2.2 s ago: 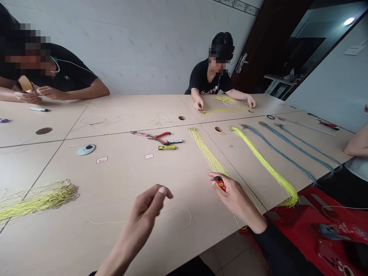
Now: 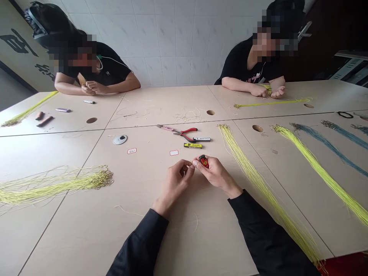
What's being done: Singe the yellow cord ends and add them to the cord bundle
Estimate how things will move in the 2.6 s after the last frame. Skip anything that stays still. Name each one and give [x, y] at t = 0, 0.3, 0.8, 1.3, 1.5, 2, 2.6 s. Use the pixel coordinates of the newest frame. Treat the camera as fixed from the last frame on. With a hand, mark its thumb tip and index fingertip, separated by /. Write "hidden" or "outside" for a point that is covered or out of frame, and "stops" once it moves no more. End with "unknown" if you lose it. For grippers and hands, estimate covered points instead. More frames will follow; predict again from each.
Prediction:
right hand: [193, 162]/[196, 168] [196, 159]/[195, 161] [195, 162]/[193, 164] [194, 163]/[194, 166] [195, 162]/[195, 164] [197, 160]/[204, 175] [198, 164]/[204, 175]

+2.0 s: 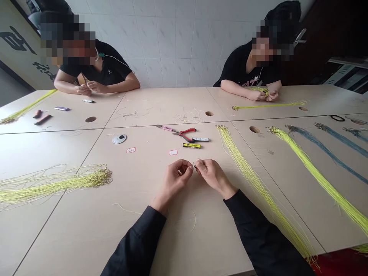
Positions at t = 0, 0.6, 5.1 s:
right hand: [196, 160]/[202, 173] [196, 163]/[202, 174] [107, 166]/[111, 166]

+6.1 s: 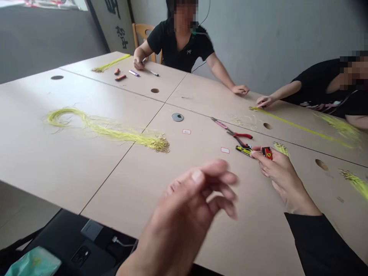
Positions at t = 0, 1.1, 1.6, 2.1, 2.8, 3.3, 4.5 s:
red and black lighter: [267, 153] [277, 168] [279, 169] [264, 173] stops
left hand: [199, 166]/[212, 164] [253, 164]/[256, 165] [247, 163]/[252, 164] [246, 159]/[245, 161] [252, 164]/[246, 165] [251, 167]/[250, 167] [251, 169]/[246, 173]
right hand: [256, 153]/[259, 152] [266, 164]/[257, 159] [268, 165]/[258, 162] [256, 169]/[253, 172] [257, 166]/[252, 168] [256, 168]/[252, 174] [256, 170]/[252, 175]

